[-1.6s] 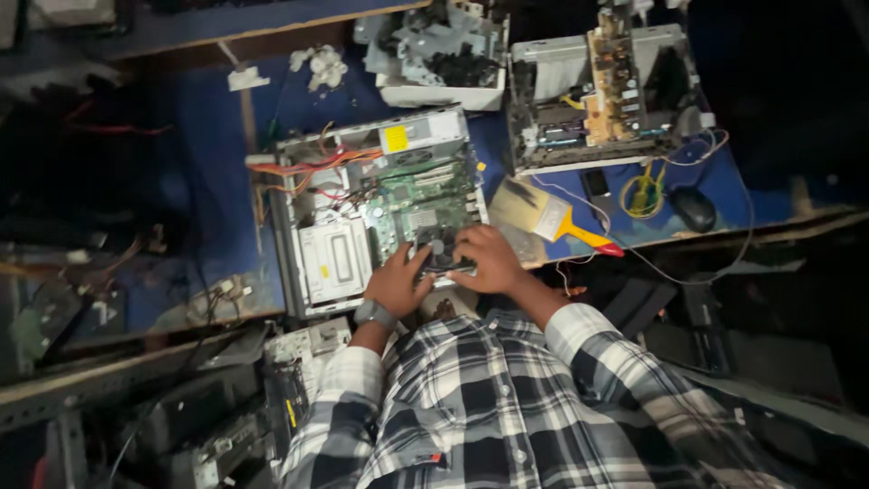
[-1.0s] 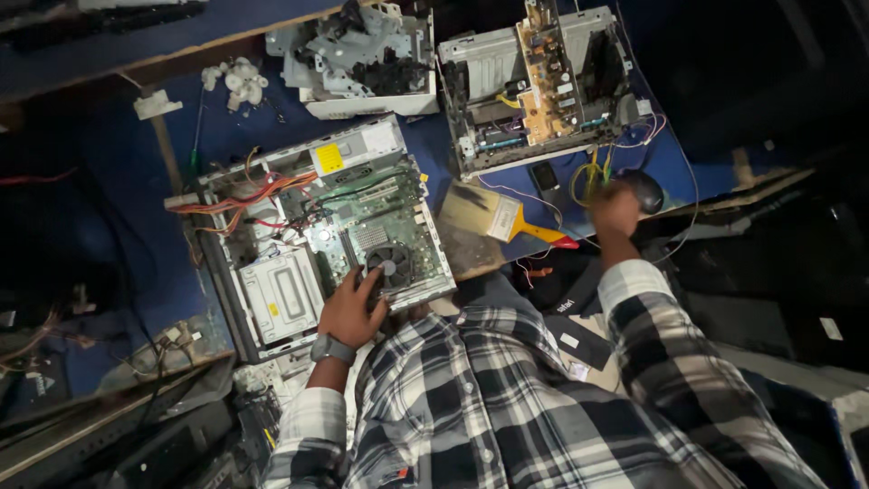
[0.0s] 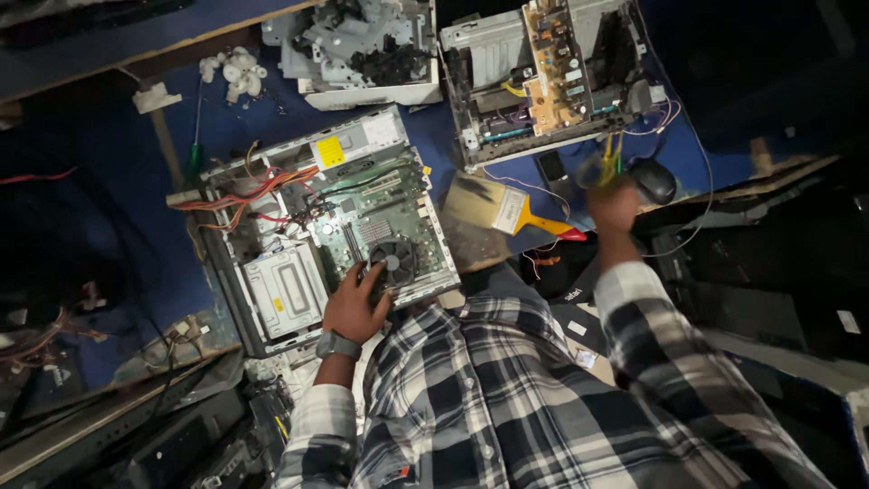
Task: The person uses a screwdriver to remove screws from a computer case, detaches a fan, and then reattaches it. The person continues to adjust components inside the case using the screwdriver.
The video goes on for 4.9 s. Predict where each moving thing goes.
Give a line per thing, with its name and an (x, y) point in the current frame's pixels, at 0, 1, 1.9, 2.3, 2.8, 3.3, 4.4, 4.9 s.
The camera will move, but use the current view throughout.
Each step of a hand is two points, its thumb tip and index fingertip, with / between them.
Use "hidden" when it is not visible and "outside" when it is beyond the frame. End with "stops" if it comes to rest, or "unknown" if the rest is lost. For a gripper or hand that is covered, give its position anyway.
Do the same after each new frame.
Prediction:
yellow-handled screwdriver: (607, 163) hidden (461, 258) (417, 204) (393, 205) (379, 222) (381, 224) (359, 213)
left hand: (388, 296)/(380, 262) (360, 274)/(353, 256) (421, 287)/(424, 270) (405, 234)/(404, 223) (396, 238)/(397, 227) (396, 242)/(393, 225) (400, 237)/(399, 231) (399, 226)/(401, 216)

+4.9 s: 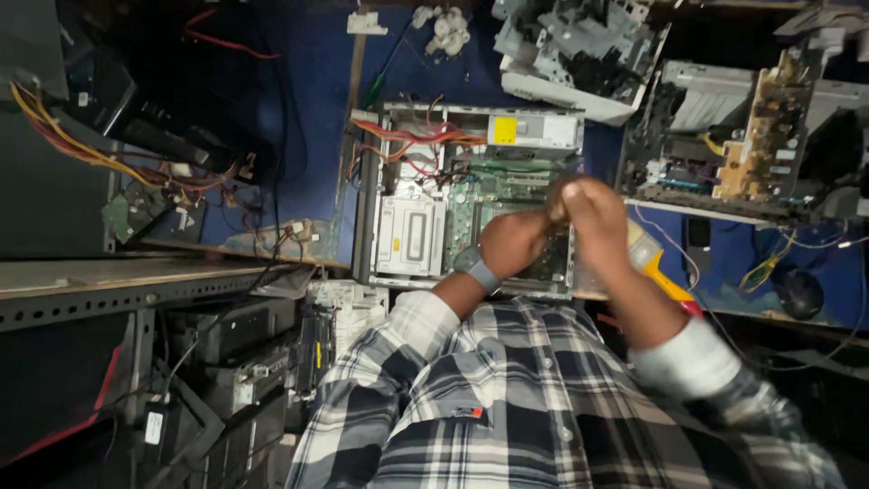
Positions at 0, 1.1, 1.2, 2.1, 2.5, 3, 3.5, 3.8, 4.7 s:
yellow-handled screwdriver: (558, 208) (566, 219) (567, 228) hidden hidden (559, 218) (568, 225) hidden hidden
left hand: (552, 236)/(560, 227) (549, 236)/(556, 218) (549, 236)/(553, 221) (546, 234)/(544, 214) (547, 234)/(551, 220) stops
right hand: (567, 190)/(566, 216) (556, 230)/(564, 214) (552, 229)/(561, 223) (551, 207)/(558, 224) (560, 184)/(559, 206) (552, 209)/(567, 230) (539, 233)/(566, 205) (558, 205)/(579, 229) (563, 188)/(580, 220)

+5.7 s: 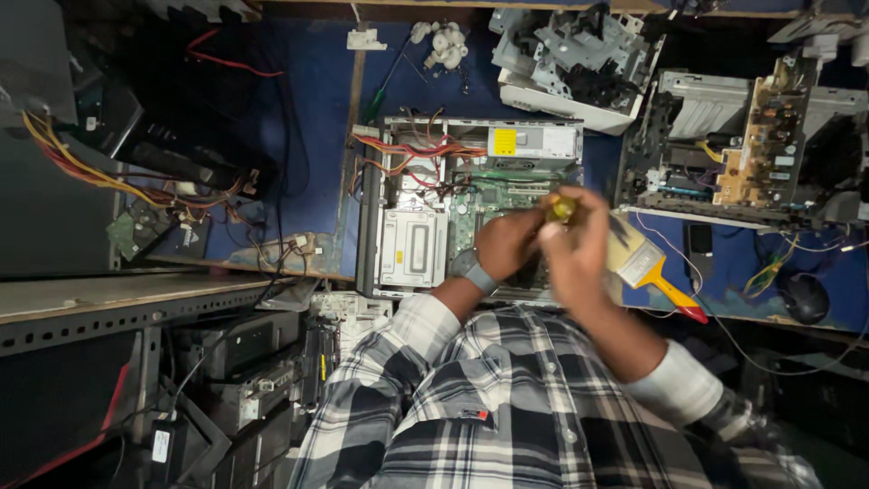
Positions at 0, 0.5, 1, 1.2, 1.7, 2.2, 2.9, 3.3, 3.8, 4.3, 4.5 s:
yellow-handled screwdriver: (558, 209) (551, 222) hidden hidden hidden hidden (528, 227) (528, 230) stops
left hand: (544, 239)/(549, 217) (540, 242)/(544, 235) (548, 254)/(560, 243) (548, 239)/(546, 223) (542, 242)/(547, 231) (520, 241)/(521, 228) (514, 248)/(515, 234) (513, 243)/(510, 234) (511, 248)/(518, 235) (514, 245)/(513, 230) (516, 248)/(520, 234)
right hand: (548, 222)/(559, 204) (552, 195)/(554, 225) (567, 224)/(581, 246) (560, 208)/(554, 214) (561, 215)/(568, 235) (519, 192)/(531, 220) (514, 225)/(516, 224) (515, 213)/(512, 222) (508, 218)/(539, 229) (503, 237)/(513, 232) (518, 214)/(544, 232)

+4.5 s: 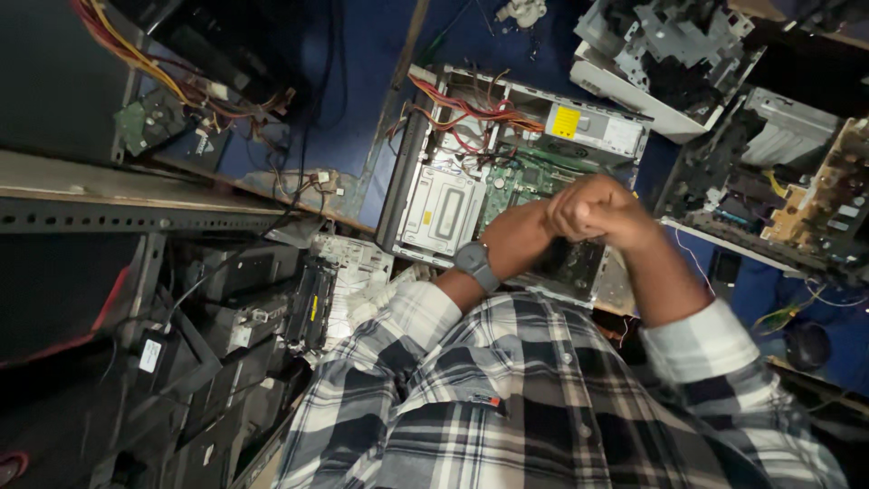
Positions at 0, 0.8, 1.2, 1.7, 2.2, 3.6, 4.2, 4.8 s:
yellow-handled screwdriver: (581, 224) (574, 217) (570, 213) (566, 208) hidden (580, 214) stops
right hand: (582, 202)/(597, 226) (563, 208)/(583, 233) (559, 216)/(561, 208) (574, 173)/(563, 208) (568, 211)/(581, 234) (587, 200)/(574, 217) (567, 219)/(571, 217) (563, 223)/(569, 222)

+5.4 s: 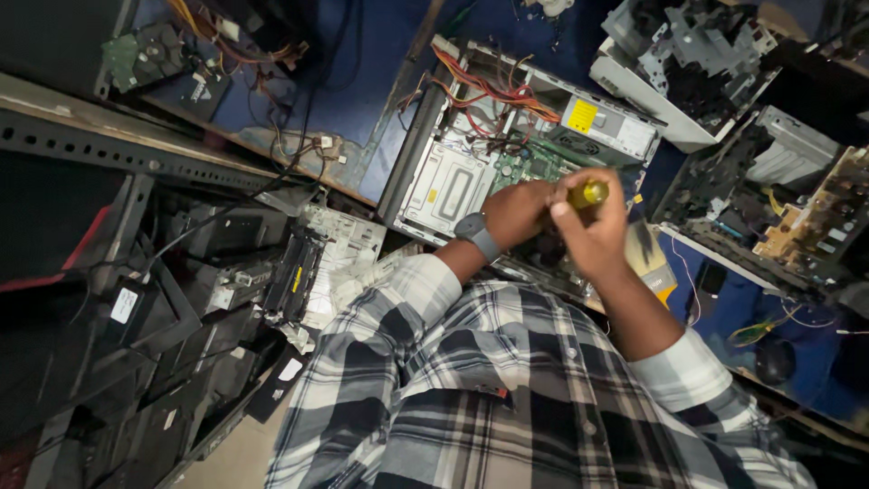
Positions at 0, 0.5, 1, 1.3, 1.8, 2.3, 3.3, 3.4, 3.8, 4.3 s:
yellow-handled screwdriver: (581, 196) (606, 246) (571, 263) (579, 268) (578, 270) (570, 260) (561, 267) (563, 274) (563, 283) (563, 295)
left hand: (555, 215)/(561, 194) (552, 235)/(564, 219) (530, 264)/(540, 249) (533, 266)/(543, 251) (535, 263)/(548, 245) (532, 260)/(544, 243) (526, 261)/(542, 252) (532, 266)/(546, 254) (528, 273)/(543, 263) (531, 271)/(538, 259)
right hand: (562, 204)/(573, 198) (578, 253)/(599, 260) (541, 270)/(561, 278) (549, 271)/(570, 282) (548, 274)/(568, 283) (545, 258)/(556, 253) (564, 264)/(554, 261) (549, 290)/(560, 267) (574, 276)/(599, 293) (528, 303)/(551, 287)

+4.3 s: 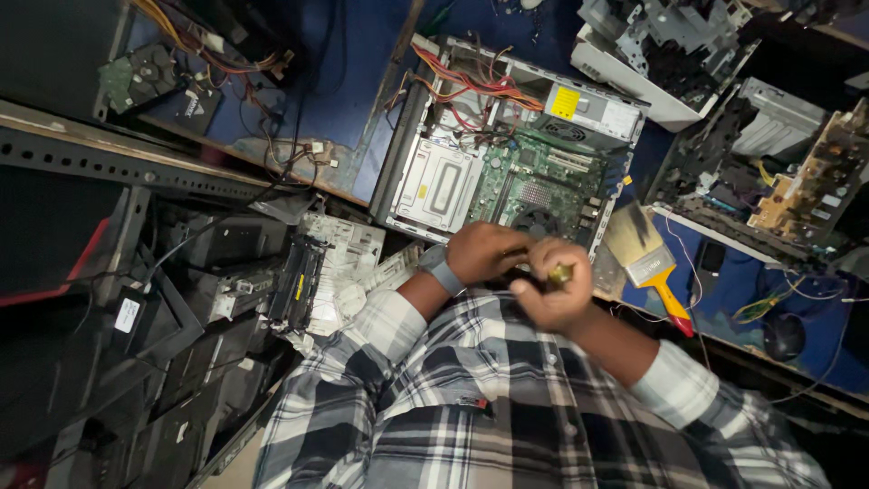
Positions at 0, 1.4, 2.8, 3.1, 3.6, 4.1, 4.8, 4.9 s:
yellow-handled screwdriver: (553, 274) (531, 249) (531, 239) (520, 254) (548, 252) (529, 237) (534, 240) (539, 247)
left hand: (525, 259)/(531, 246) (510, 256)/(514, 246) (500, 241)/(503, 231) (513, 251)/(515, 232) (514, 248)/(518, 228) (501, 240)/(498, 231) (504, 241)/(502, 226) (510, 244)/(509, 223)
right hand: (518, 285)/(541, 268) (501, 278)/(526, 242) (509, 258)/(514, 229) (496, 268)/(504, 265) (520, 278)/(537, 244) (503, 252)/(508, 232) (516, 256)/(525, 237) (523, 272)/(536, 237)

